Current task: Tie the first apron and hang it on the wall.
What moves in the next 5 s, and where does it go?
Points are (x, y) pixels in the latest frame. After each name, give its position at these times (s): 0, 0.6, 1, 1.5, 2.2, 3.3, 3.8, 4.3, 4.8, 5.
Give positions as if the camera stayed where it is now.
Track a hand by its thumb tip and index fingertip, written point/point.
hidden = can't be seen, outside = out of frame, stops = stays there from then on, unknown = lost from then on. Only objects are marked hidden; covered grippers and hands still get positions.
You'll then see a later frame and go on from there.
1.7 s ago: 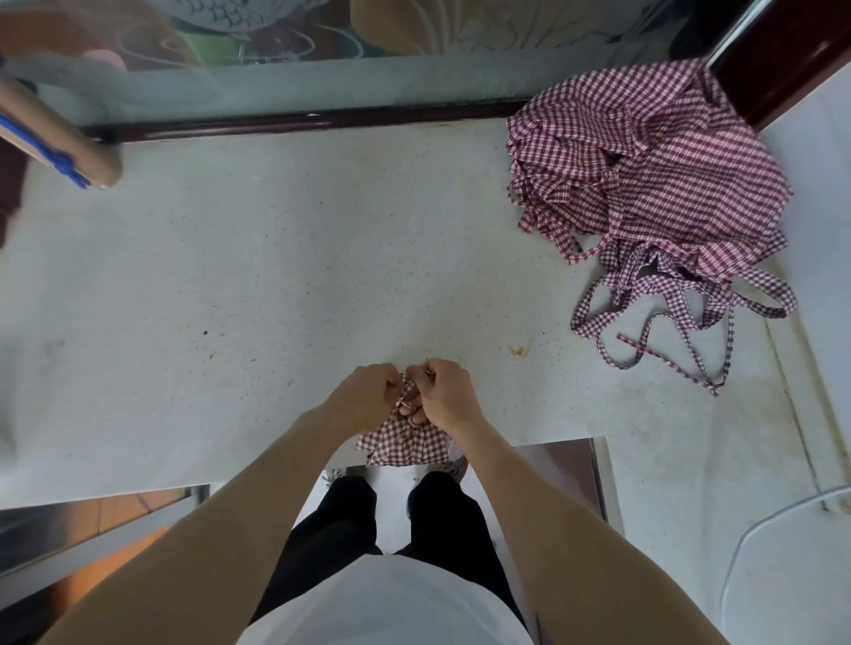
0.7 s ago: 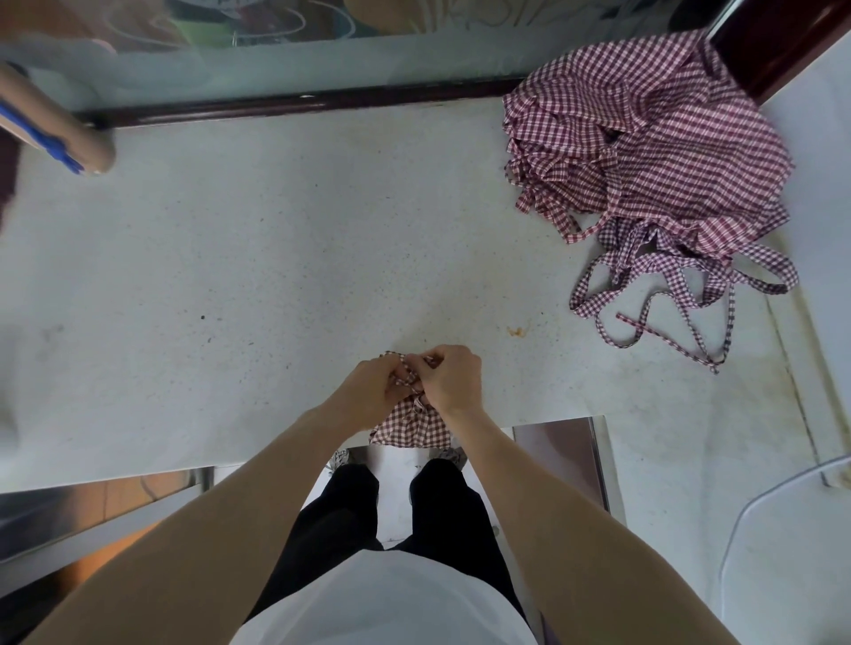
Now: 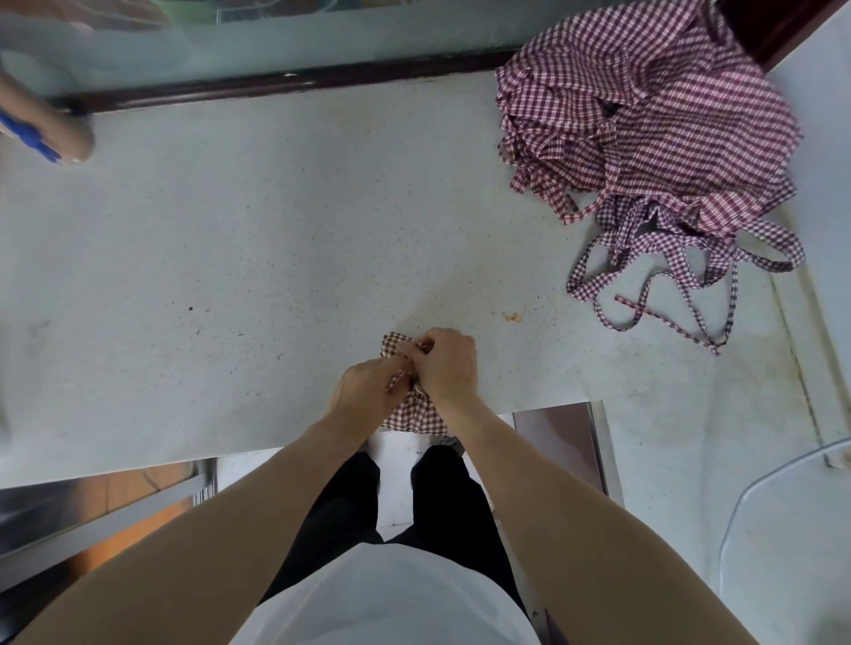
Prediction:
left hand: (406, 384)/(410, 375) (406, 370)/(406, 381) (408, 373)/(401, 383) (405, 363)/(391, 388) (409, 369)/(394, 392) (398, 367)/(388, 385) (399, 365)/(389, 384) (399, 366)/(388, 381) (402, 373)/(402, 363) (412, 363)/(418, 355)
right hand: (401, 339)/(414, 349) (408, 386)/(419, 384) (413, 387)/(418, 385) (410, 385)/(413, 381) (414, 380)/(416, 386) (417, 404)/(427, 408) (412, 393)/(418, 402) (414, 400)/(420, 410) (427, 384)/(431, 388) (454, 371)/(452, 372)

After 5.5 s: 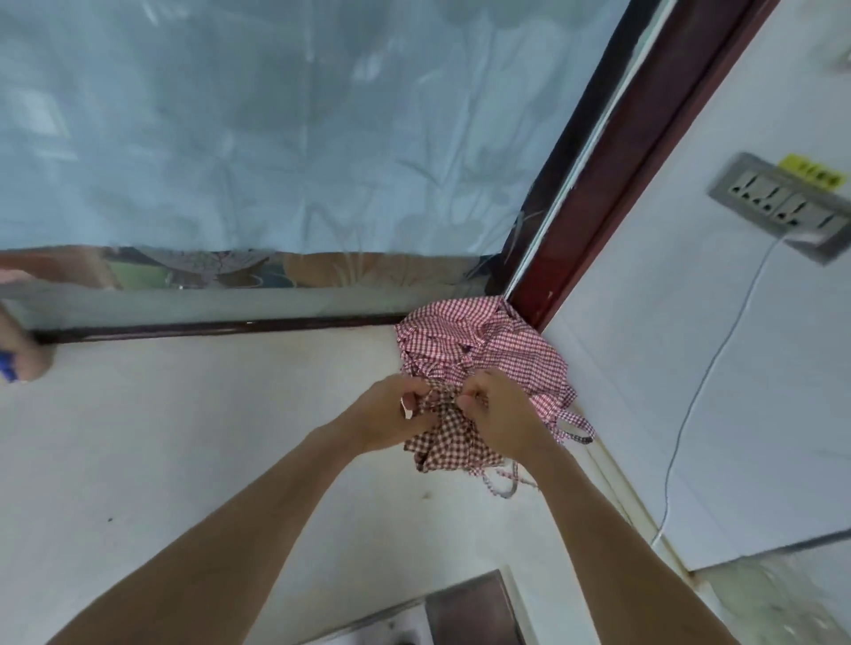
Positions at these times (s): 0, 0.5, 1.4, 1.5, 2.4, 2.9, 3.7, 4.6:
brown checked apron bundle: (449, 434) (626, 277) (829, 104) outside outside outside outside (850, 74)
left hand: (431, 411)/(436, 398) (603, 260)/(608, 251) (847, 24)/(810, 56) outside outside outside outside/(847, 25) (490, 368)/(486, 341)
right hand: (460, 397)/(467, 407) (642, 229)/(639, 240) outside/(835, 60) outside outside outside outside (529, 386)/(536, 351)

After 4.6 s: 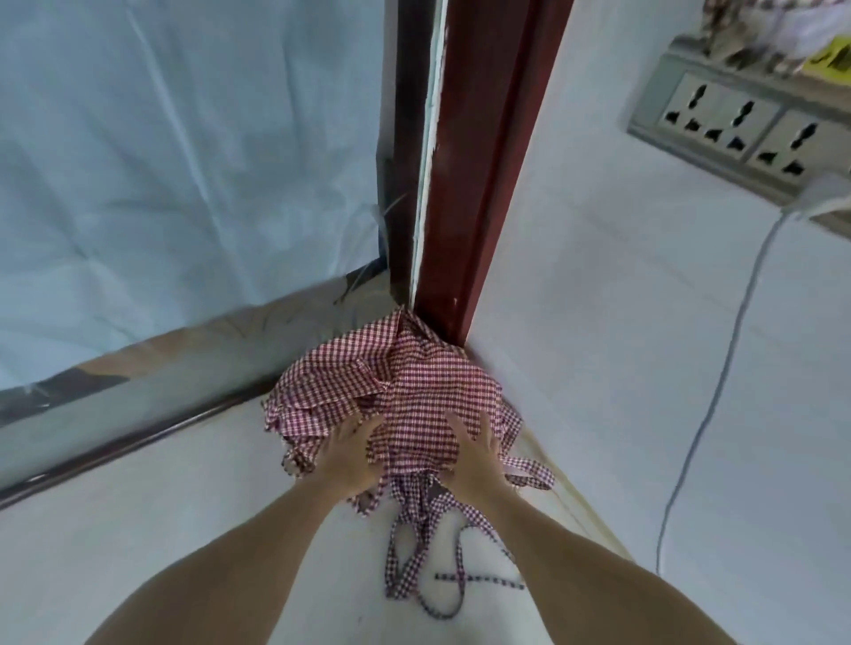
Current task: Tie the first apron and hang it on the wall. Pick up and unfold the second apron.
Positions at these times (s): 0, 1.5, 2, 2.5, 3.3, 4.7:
red checked apron with cartoon patches: (399, 399) (349, 557) outside (88, 624) outside hidden
left hand: (387, 459)/(379, 415) (195, 592)/(196, 603) outside (235, 555)/(240, 545) outside unknown
right hand: (445, 472)/(447, 413) (507, 543)/(472, 524) (428, 441)/(416, 430) (145, 432)/(138, 405) outside unknown

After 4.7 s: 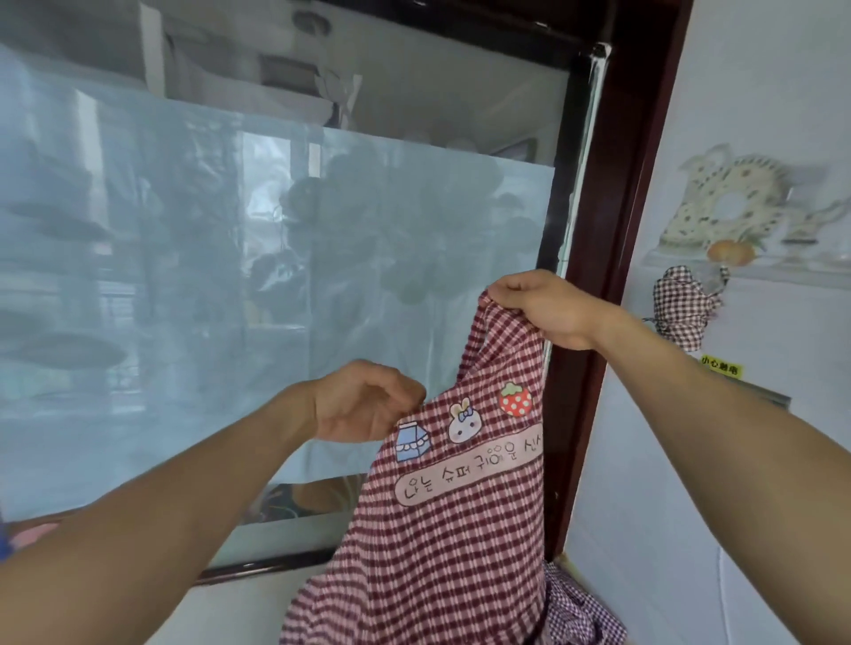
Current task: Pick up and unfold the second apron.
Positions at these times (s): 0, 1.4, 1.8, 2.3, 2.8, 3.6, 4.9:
red checked apron with cartoon patches: (452, 519) (445, 469) (463, 467) (479, 473) (517, 508) (519, 525) (375, 541)
left hand: (423, 401)/(403, 411) (479, 310)/(463, 267) (470, 325)/(435, 326) (452, 346)/(439, 351) (379, 348)/(352, 349) (378, 308)/(366, 316) (352, 410)/(342, 419)
right hand: (486, 292)/(475, 306) (453, 280)/(440, 292) (461, 327)/(458, 305) (468, 345)/(478, 326) (561, 357)/(546, 351) (608, 350)/(599, 363) (525, 271)/(522, 271)

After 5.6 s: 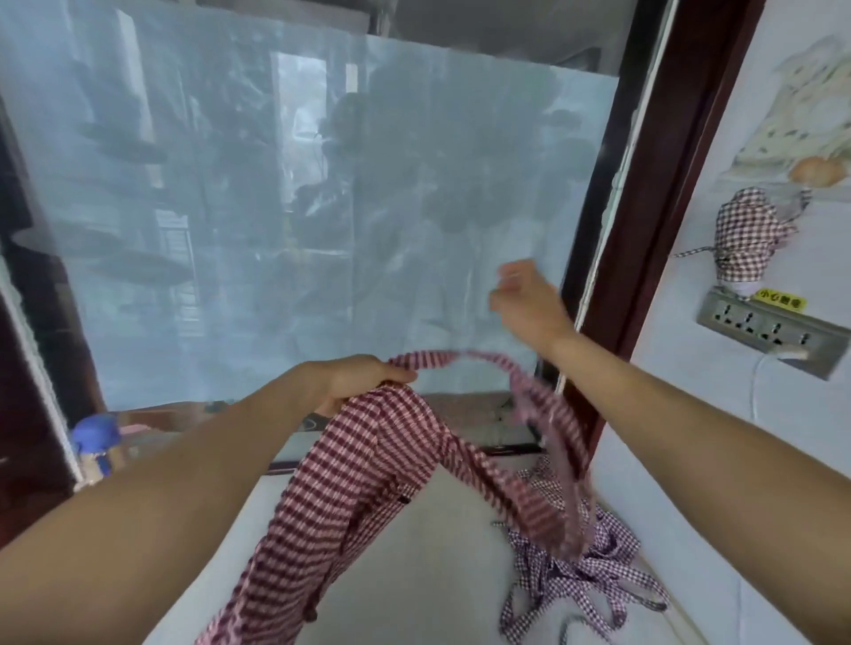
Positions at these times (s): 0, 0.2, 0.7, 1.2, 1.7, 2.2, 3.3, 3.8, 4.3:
red checked apron with cartoon patches: (352, 485) (368, 525) (435, 568) (461, 571) (475, 574) (471, 534) (439, 609) (430, 609) (429, 607)
left hand: (419, 380)/(411, 401) (451, 401)/(429, 430) (387, 438)/(368, 456) (473, 452)/(470, 472) (480, 499)/(469, 514) (376, 548)/(381, 538) outside outside outside
right hand: (484, 300)/(499, 277) (401, 433)/(402, 413) (468, 472)/(458, 448) (492, 479)/(483, 466) (513, 454)/(509, 453) (545, 413)/(542, 415) (585, 615)/(593, 627) (579, 636)/(589, 639) outside/(593, 644)

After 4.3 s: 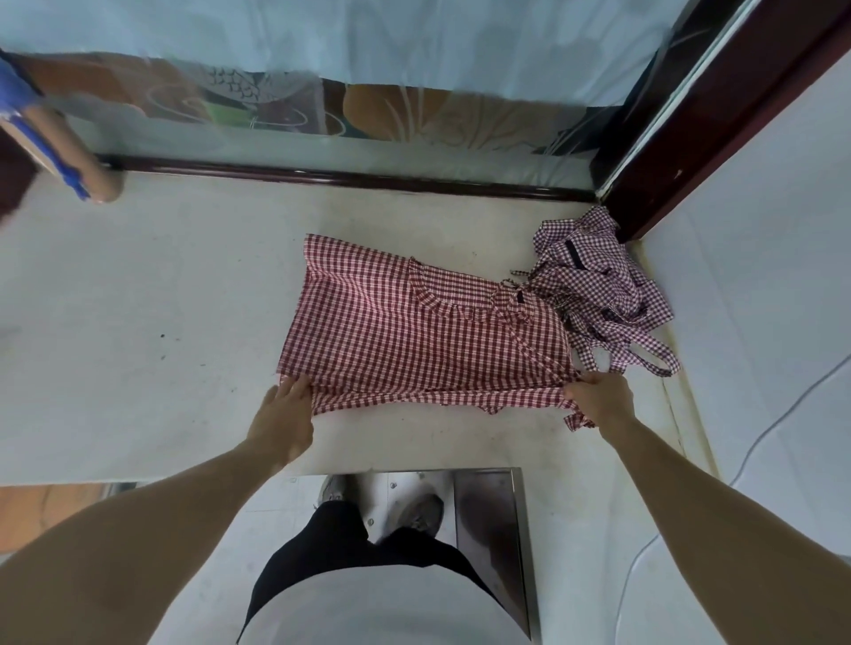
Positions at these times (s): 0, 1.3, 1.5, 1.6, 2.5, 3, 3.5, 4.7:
red checked apron with cartoon patches: (425, 339) (426, 340) (426, 337) (424, 334) (428, 237) (279, 203) (170, 252) (232, 373)
left hand: (307, 415)/(313, 386) (328, 396)/(337, 360) (330, 383)/(337, 365) (320, 367)/(326, 361) (201, 202)/(188, 195) outside outside (38, 252)/(26, 263)
right hand: (572, 396)/(587, 399) (565, 410)/(575, 413) (567, 407)/(576, 414) (567, 397)/(581, 407) (672, 103)/(684, 122) (541, 132)/(577, 161) (387, 192)/(427, 185) (374, 287)/(389, 290)

